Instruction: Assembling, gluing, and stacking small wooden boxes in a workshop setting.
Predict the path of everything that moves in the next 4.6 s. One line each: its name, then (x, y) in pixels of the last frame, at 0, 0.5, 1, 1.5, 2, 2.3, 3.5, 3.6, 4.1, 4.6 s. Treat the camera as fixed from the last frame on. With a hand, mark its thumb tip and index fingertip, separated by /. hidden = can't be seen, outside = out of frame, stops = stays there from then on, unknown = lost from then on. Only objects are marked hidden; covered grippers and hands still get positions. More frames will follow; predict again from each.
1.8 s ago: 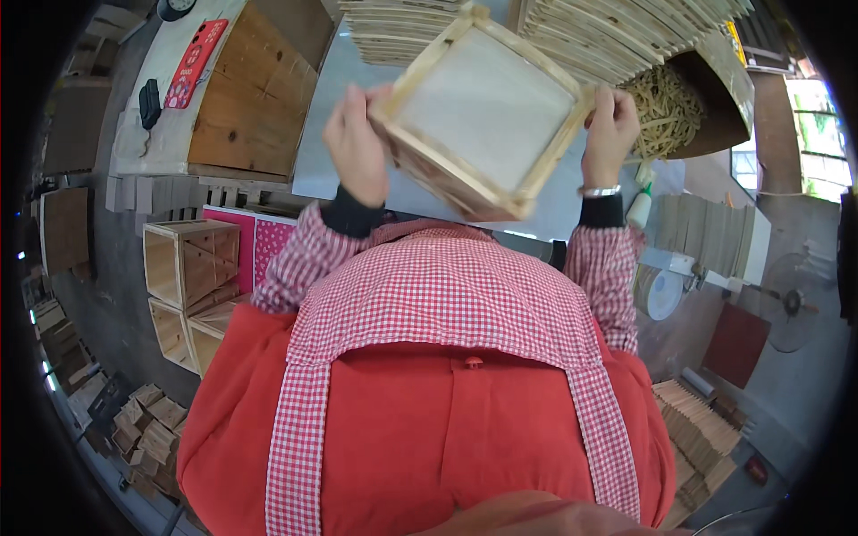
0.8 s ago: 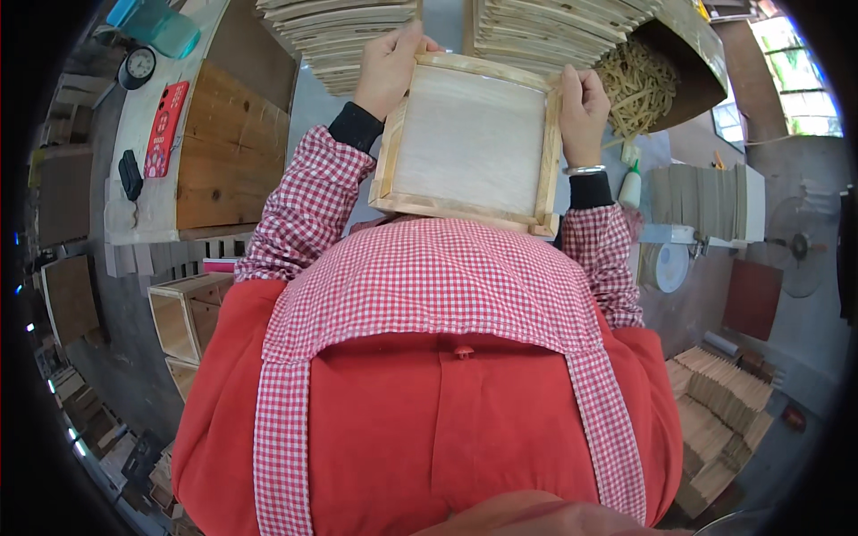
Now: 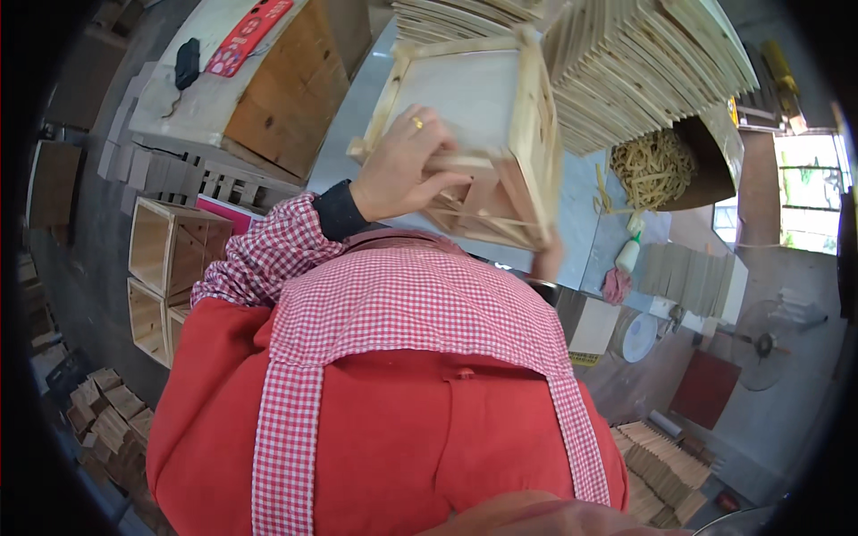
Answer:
small wooden box: (469, 131) (538, 168) (472, 125) (520, 147) (528, 151) (509, 130) (541, 161) (540, 163) (551, 160) (552, 148)
left hand: (466, 183)/(453, 154) (443, 176)/(436, 174) (436, 208)/(446, 228) (456, 195)/(474, 210) (460, 197)/(475, 205) (430, 206)/(439, 226) (549, 90)/(551, 37) (542, 75)/(541, 26) (476, 157)/(470, 116) (476, 184)/(467, 135)
right hand: (553, 228)/(541, 227) (686, 171)/(700, 173) (465, 168)/(497, 112) (471, 187)/(501, 124) (484, 191)/(516, 128) (496, 163)/(525, 114) (628, 125)/(634, 102) (625, 129)/(632, 104) (616, 226)/(618, 199) (609, 243)/(613, 212)

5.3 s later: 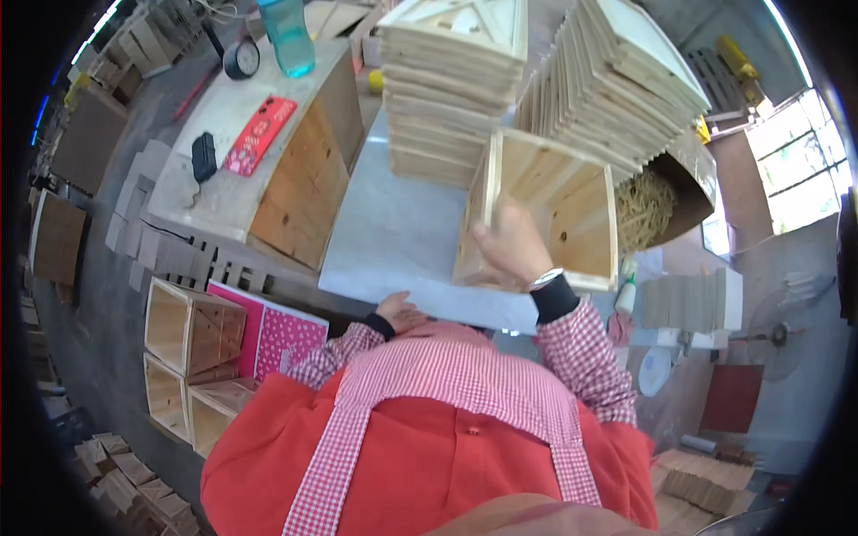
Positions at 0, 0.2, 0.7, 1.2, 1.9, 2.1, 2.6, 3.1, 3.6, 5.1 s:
small wooden box: (543, 212) (491, 218) (458, 224) (521, 237) (527, 248) (528, 247) (499, 237) (501, 242) (554, 258) (554, 258)
tan rubber band: hidden hidden hidden hidden hidden hidden (606, 237) (609, 235) (620, 223) (476, 217)
left hand: (407, 279)/(419, 285) (389, 277)/(414, 290) (344, 258)/(349, 230) (549, 314)/(575, 297) (485, 158)/(490, 160) (491, 154)/(500, 163) (465, 151)/(471, 150) (462, 162)/(469, 165) (591, 215)/(601, 178) (455, 299)/(451, 289)
right hand: (474, 222)/(491, 206) (539, 216)/(549, 198) (580, 257)/(574, 239) (539, 294)/(537, 285) (593, 190)/(589, 195) (596, 193)/(594, 202) (578, 205)/(579, 205) (621, 224)/(618, 228) (603, 217)/(598, 206) (577, 310)/(595, 307)

